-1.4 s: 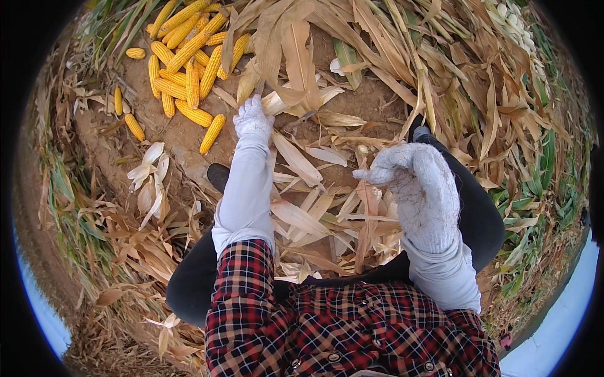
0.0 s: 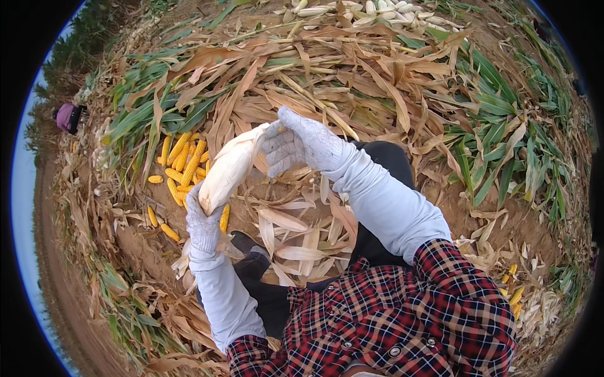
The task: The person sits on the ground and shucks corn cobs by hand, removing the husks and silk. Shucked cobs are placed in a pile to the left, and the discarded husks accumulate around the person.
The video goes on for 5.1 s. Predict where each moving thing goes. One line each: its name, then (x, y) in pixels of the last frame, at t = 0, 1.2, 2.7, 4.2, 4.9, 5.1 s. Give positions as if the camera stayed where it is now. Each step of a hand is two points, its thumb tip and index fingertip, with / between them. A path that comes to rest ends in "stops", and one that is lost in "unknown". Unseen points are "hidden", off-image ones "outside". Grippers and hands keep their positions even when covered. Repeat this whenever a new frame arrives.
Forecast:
ear of corn: (229, 170) (211, 171) (240, 171) (265, 143) (258, 142) (256, 142)
left hand: (222, 202)/(203, 184) (173, 188)/(178, 183) (216, 161)/(215, 158) (287, 235)/(290, 226) (279, 193)/(277, 190) (271, 190)/(271, 187)
right hand: (283, 112)/(266, 139) (245, 187)/(258, 192) (238, 159)/(234, 166) (280, 98)/(262, 107) (270, 105)/(245, 112) (265, 105)/(256, 106)

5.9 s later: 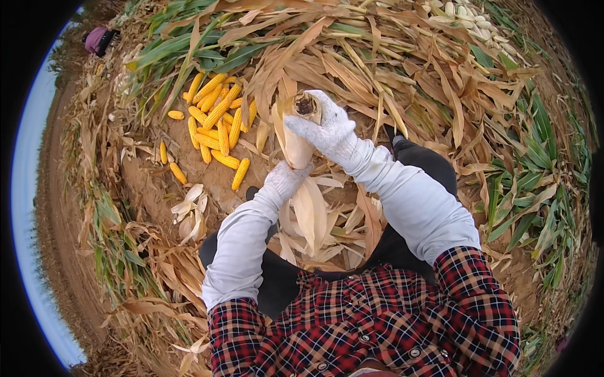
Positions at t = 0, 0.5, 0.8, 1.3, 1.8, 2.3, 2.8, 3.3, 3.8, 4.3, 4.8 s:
ear of corn: (298, 134) (305, 135) (325, 114) (329, 149) (313, 131) (324, 147) (324, 131) (325, 138) (325, 153) (329, 161) (323, 165)
left hand: (313, 165)/(302, 161) (326, 173)/(313, 156) (327, 172)/(311, 168) (346, 203)/(336, 196) (307, 177)/(293, 178) (301, 179)/(283, 178) (295, 166)/(280, 161) (297, 171)/(284, 166) (304, 189)/(290, 187) (299, 176)/(288, 178) (301, 186)/(291, 184)
right hand: (286, 122)/(297, 98) (282, 137)/(292, 103) (324, 73)/(334, 59) (304, 98)/(318, 91) (338, 61)/(359, 51) unknown

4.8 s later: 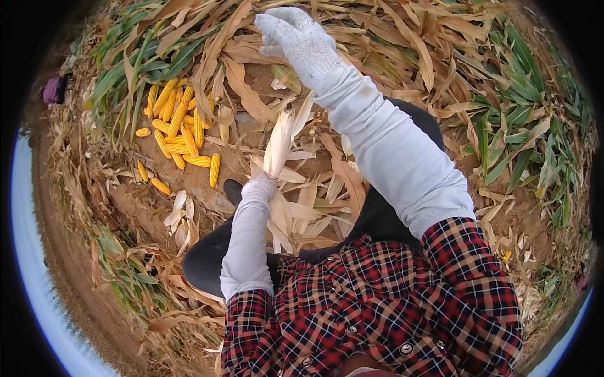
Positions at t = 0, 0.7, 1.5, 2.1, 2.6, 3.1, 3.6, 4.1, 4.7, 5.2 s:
ear of corn: (278, 144) (273, 137) (293, 130) (283, 121) (287, 109) (242, 105) (220, 109) (200, 135) (207, 139) (203, 143)
left hand: (274, 166)/(264, 166) (268, 169)/(259, 169) (302, 207)/(292, 190) (299, 151)/(291, 151) (306, 143)/(293, 139) (266, 140)/(269, 120) (206, 113)/(202, 114) (192, 113)/(193, 110) (173, 116)/(184, 108) (170, 119)/(181, 115)
right hand: (265, 17)/(271, 15) (271, 14)/(276, 9) (274, 16)/(277, 12) (264, 30)/(267, 29) (271, 39)/(269, 37) (247, 71)/(254, 65) (219, 105)/(222, 108) (214, 133)/(213, 138) (223, 155)/(229, 129) (229, 160)/(232, 126)

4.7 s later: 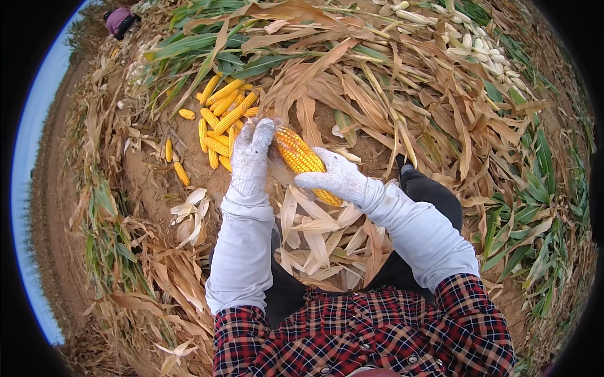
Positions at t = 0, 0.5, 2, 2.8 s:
ear of corn: (304, 162) (300, 165) (317, 167) (309, 161)
left hand: (263, 122)/(273, 120) (261, 124)/(271, 126) (262, 125)/(268, 125) (277, 121)/(270, 115)
right hand: (296, 181)/(300, 159) (297, 188)/(304, 157) (326, 153)/(296, 181) (317, 158)/(292, 165)

